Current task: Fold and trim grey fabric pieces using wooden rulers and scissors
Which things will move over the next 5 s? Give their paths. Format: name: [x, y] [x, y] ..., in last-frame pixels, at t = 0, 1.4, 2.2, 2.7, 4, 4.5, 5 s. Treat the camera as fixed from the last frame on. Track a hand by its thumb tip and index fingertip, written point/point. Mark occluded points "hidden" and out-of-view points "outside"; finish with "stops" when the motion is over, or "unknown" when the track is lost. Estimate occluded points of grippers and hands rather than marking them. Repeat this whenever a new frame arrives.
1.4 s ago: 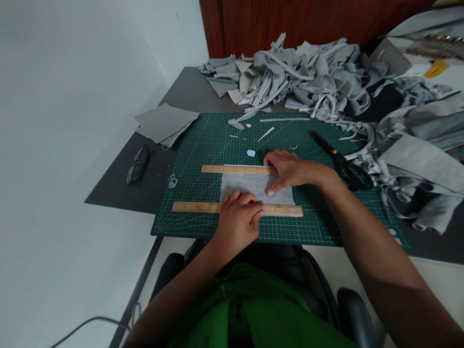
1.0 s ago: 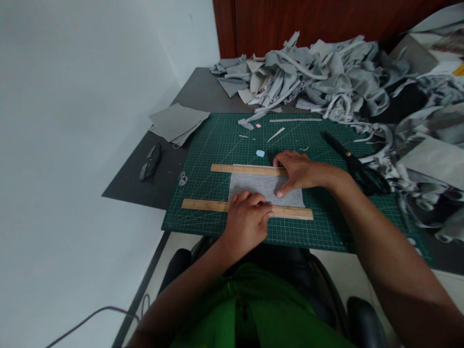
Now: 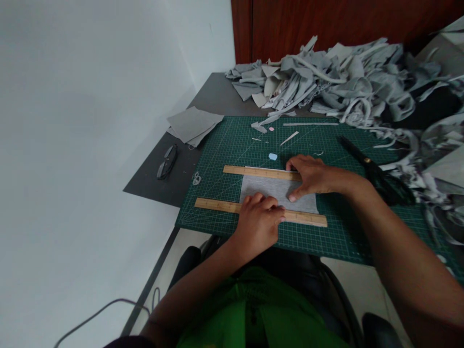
left hand: [282, 217]/[284, 216] [282, 217]/[286, 216] [282, 218]/[286, 216] [282, 216]/[287, 214] [268, 214]/[287, 215] [269, 217]/[281, 217] [269, 213]/[277, 219]
right hand: [289, 198]/[288, 177] [281, 177]/[289, 174] stops

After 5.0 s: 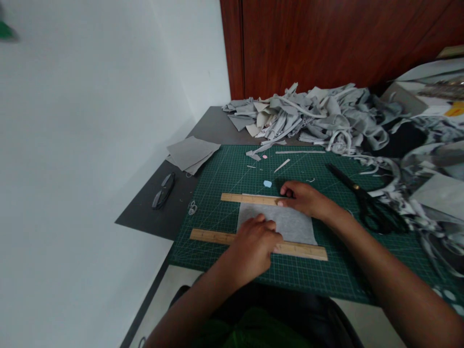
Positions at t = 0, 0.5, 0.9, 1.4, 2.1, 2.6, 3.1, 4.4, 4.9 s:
left hand: [269, 246]/[278, 253] [270, 244]/[279, 250] [276, 240]/[282, 211] [276, 242]/[271, 204] [275, 241]/[272, 205] unknown
right hand: [278, 202]/[281, 198] [278, 202]/[281, 197] [278, 202]/[281, 196] [294, 170]/[296, 176] [296, 190]/[295, 189] [299, 178]/[299, 182] [305, 173]/[307, 177] [309, 208]/[311, 203] [305, 200]/[310, 200]

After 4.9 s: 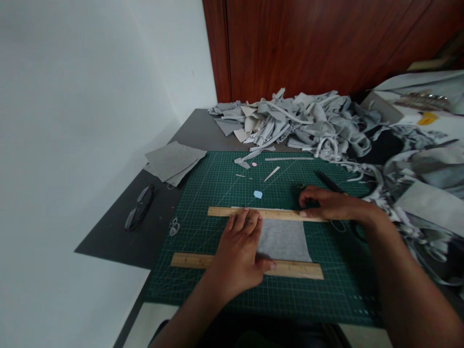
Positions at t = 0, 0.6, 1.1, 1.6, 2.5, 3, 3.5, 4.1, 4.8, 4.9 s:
light blue tailor's chalk: [258, 194] [258, 194] [258, 194] [258, 194] [257, 195] [230, 204] [232, 207] [233, 204] [232, 207] [231, 208]
right hand: [299, 213]/[303, 211] [296, 185]/[295, 186] [282, 178]/[288, 181] [277, 184]/[277, 179] [257, 198]/[254, 198] [234, 202]/[229, 201] [237, 205]/[233, 208] [236, 204]/[234, 207] [237, 207]/[232, 212] [237, 208]/[232, 213]

